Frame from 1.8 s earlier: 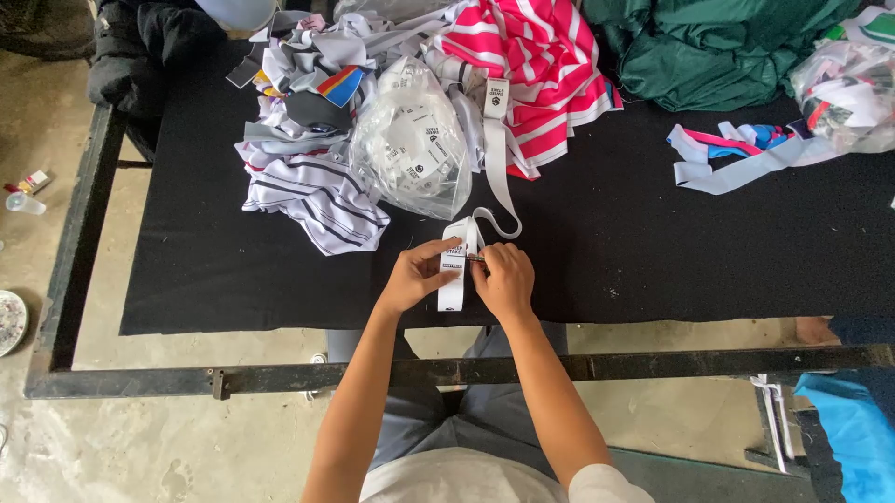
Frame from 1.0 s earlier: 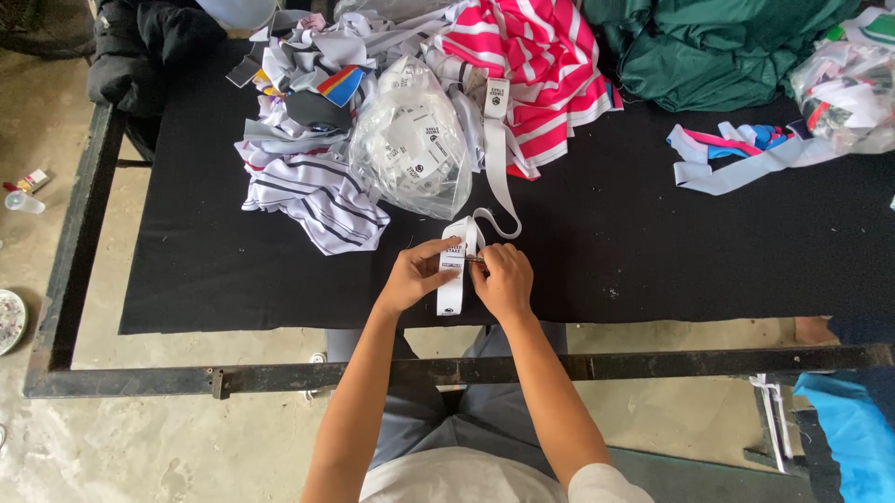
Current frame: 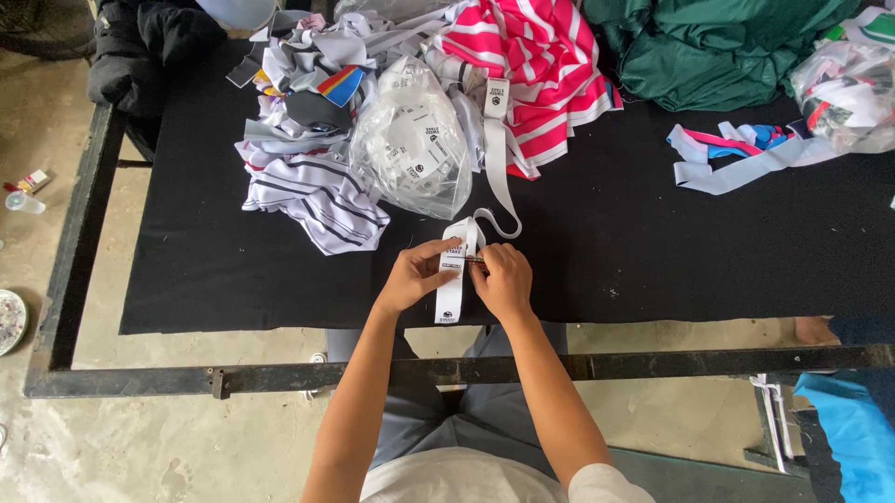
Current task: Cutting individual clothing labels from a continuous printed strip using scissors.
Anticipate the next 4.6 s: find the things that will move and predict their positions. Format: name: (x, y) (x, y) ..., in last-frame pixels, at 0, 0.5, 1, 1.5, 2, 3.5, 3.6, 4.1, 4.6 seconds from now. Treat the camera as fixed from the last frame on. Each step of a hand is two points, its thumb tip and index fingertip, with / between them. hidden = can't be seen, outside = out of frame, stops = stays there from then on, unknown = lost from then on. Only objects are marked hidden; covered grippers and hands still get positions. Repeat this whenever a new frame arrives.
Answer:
long white printed label strip: (487, 215) (487, 215) (487, 216) (487, 216) (487, 215) (482, 232) (493, 236) (468, 260) (473, 256)
red and green thread snips: (474, 258) (473, 258) (472, 258) (472, 258) (471, 258) (485, 264) (495, 263) (417, 129) (423, 131)
cut white printed labels: (449, 292) (449, 288) (449, 290) (449, 289) (451, 288) (462, 274) (467, 259) (408, 166) (418, 141)
left hand: (454, 275)/(458, 243) (453, 277)/(457, 243) (453, 277)/(457, 244) (453, 277)/(458, 244) (453, 278)/(460, 244) (454, 257)/(444, 230) (453, 255)/(444, 229) (459, 258)/(459, 252) (454, 259)/(462, 251)
right hand: (475, 261)/(482, 264) (476, 264)/(481, 263) (475, 261)/(481, 265) (475, 261)/(482, 266) (475, 261)/(482, 267) (465, 260)/(470, 260) (475, 251)/(478, 254) (407, 145)/(417, 145) (421, 144)/(425, 131)

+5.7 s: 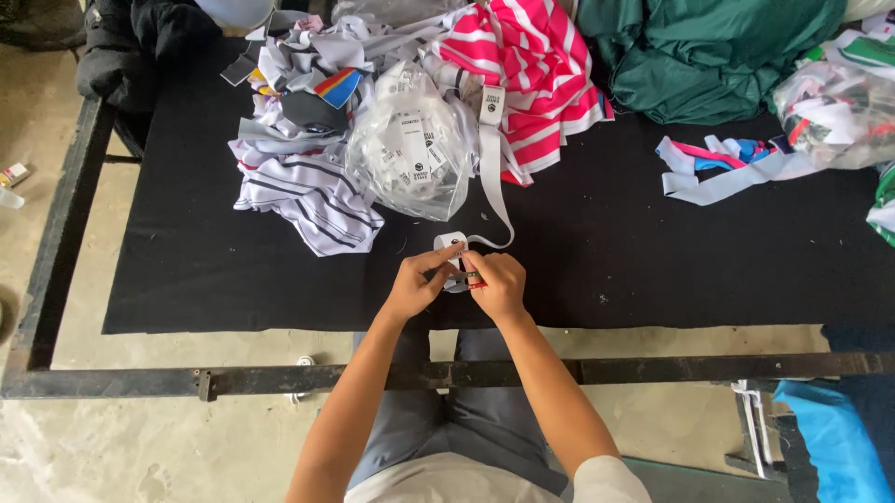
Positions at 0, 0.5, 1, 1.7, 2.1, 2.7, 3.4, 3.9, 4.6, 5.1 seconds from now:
long white printed label strip: (473, 240) (448, 246) (450, 261) (443, 260) (447, 264) (448, 268) (447, 267) (450, 263) (441, 269) (449, 254)
red and green thread snips: (471, 278) (474, 274) (475, 255) (457, 246) (456, 249) (456, 253) (454, 252) (465, 249) (501, 250) (532, 235)
left hand: (444, 270)/(461, 243) (457, 262)/(455, 259) (452, 257)/(451, 258) (445, 251)/(448, 252) (450, 252)/(453, 254) (451, 255)/(453, 257) (448, 255)/(453, 258) (450, 255)/(455, 255) (420, 241)/(427, 236) (395, 230)/(390, 218)
right hand: (466, 257)/(463, 256) (471, 264)/(466, 265) (466, 257)/(465, 251) (466, 254)/(455, 245) (463, 256)/(452, 246) (462, 256)/(450, 248) (461, 256)/(451, 250) (477, 249)/(463, 244) (484, 246)/(487, 247) (511, 235)/(513, 233)

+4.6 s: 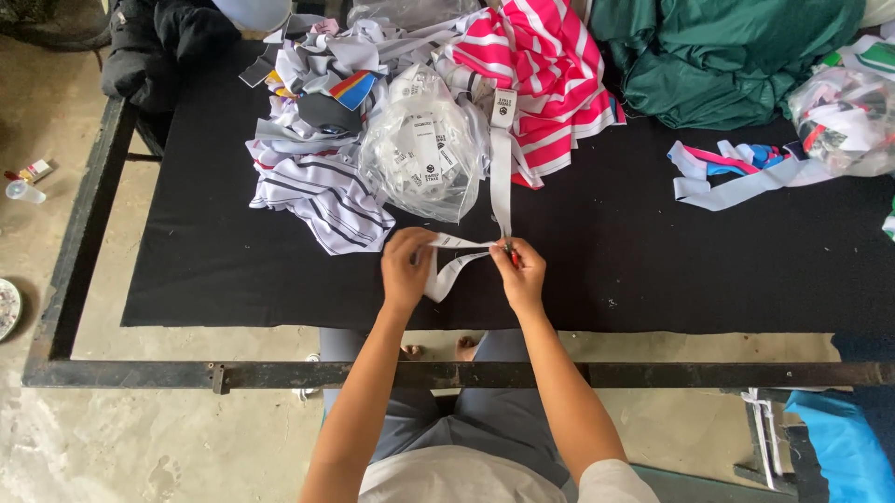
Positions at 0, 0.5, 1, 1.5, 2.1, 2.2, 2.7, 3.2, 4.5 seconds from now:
long white printed label strip: (450, 270) (458, 254) (488, 253) (452, 239) (460, 238) (459, 235) (449, 248) (496, 268) (502, 288)
red and green thread snips: (510, 251) (541, 237) (524, 240) (553, 234) (600, 242) (604, 245) (601, 245) (515, 239) (589, 443)
left hand: (430, 242)/(438, 236) (406, 229)/(401, 218) (472, 272)/(469, 268) (413, 231)/(418, 226) (450, 253)/(435, 257) (449, 259)/(438, 257) (400, 237)/(396, 243) (501, 305)/(498, 298) (440, 247)/(437, 239)
right hand: (493, 248)/(496, 248) (520, 237)/(522, 235) (504, 244)/(503, 240) (529, 235)/(532, 235) (582, 234)/(584, 234) (590, 235)/(590, 235) (595, 241)/(589, 239) (495, 248)/(497, 245) (533, 439)/(512, 431)

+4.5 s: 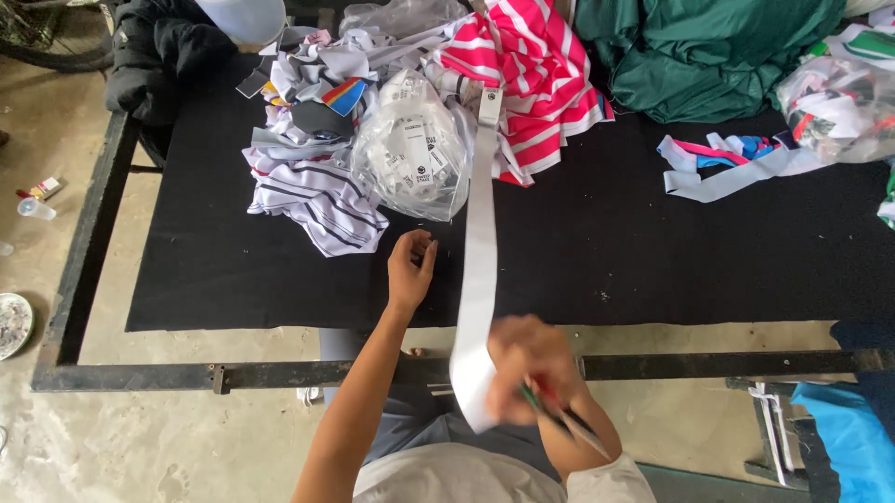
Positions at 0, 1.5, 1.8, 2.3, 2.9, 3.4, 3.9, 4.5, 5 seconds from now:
long white printed label strip: (478, 272) (422, 263) (435, 243) (472, 265) (462, 236) (481, 228) (453, 239) (454, 235) (508, 233)
red and green thread snips: (559, 415) (528, 226) stops
left hand: (432, 244)/(429, 238) (335, 243)/(343, 246) (391, 231)/(349, 223) (454, 264)/(458, 259) (431, 245)/(431, 235) (433, 247)/(429, 231) (418, 242)/(418, 227) (444, 254)/(432, 220) (422, 247)/(413, 217)
right hand: (509, 416)/(490, 410) (459, 269)/(459, 269) (469, 250)/(465, 248) (481, 237)/(486, 227) (435, 274)/(432, 235) (505, 237)/(525, 192) (453, 261)/(447, 226) (476, 243)/(463, 221) (604, 223)/(598, 204)

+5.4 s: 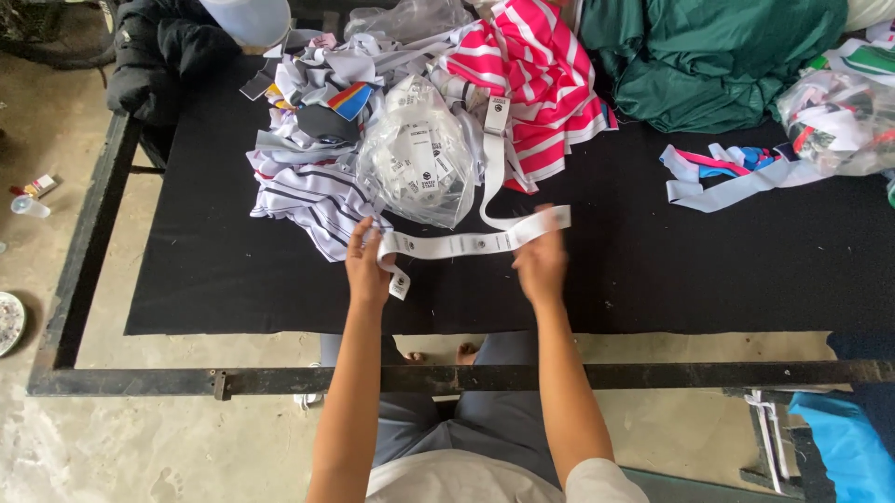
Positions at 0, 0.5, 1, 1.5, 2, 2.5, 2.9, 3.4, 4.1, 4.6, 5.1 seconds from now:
long white printed label strip: (489, 243) (469, 242) (463, 237) (483, 242) (484, 243) (483, 242) (505, 232) (511, 224) (524, 209) (520, 261) (480, 208)
left hand: (379, 233)/(370, 218) (438, 250)/(434, 234) (456, 268)/(453, 247) (460, 269)/(459, 267) (456, 264)/(453, 268) (450, 264)/(448, 271) (426, 251)/(426, 257) (430, 251)/(431, 254) (377, 253)/(383, 254) (400, 242)/(407, 258) (391, 248)/(399, 257)
right hand: (525, 243)/(541, 210) (457, 281)/(462, 239) (457, 282)/(446, 256) (520, 250)/(514, 230) (507, 255)/(502, 234) (517, 253)/(512, 232) (560, 249)/(572, 223) (440, 305)/(441, 263) (629, 183)/(638, 148) (571, 190)/(566, 190) (511, 201)/(500, 172)

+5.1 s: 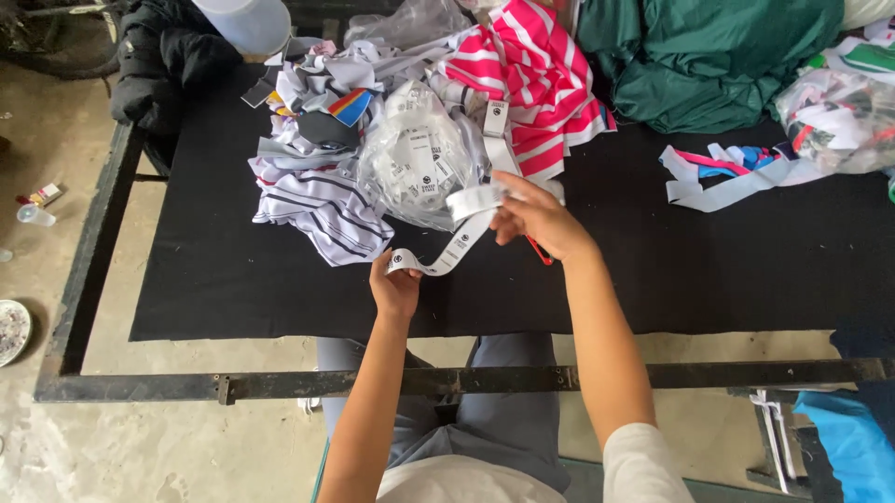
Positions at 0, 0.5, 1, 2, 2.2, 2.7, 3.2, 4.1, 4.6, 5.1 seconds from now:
long white printed label strip: (475, 210) (487, 211) (487, 208) (488, 205) (488, 205) (486, 203) (484, 228) (480, 235) (484, 237) (491, 239)
red and green thread snips: (538, 249) (531, 232) (542, 252) (492, 259) (491, 259) (468, 292) (472, 281) (470, 278) (479, 264) (515, 245)
left hand: (388, 251)/(396, 260) (395, 252)/(404, 258) (395, 247)/(403, 254) (444, 253)/(465, 266) (438, 254)/(462, 261) (439, 253)/(454, 254) (435, 263)/(442, 253) (448, 271)/(422, 230) (447, 275)/(446, 255) (449, 258)/(443, 234)
right hand: (506, 202)/(495, 174) (528, 242)/(547, 213) (551, 269)/(555, 270) (463, 266)/(469, 253) (464, 268)/(468, 256) (449, 303)/(442, 285) (449, 289)/(450, 272) (450, 285)/(454, 262) (465, 274)/(474, 266) (507, 243)/(502, 236)

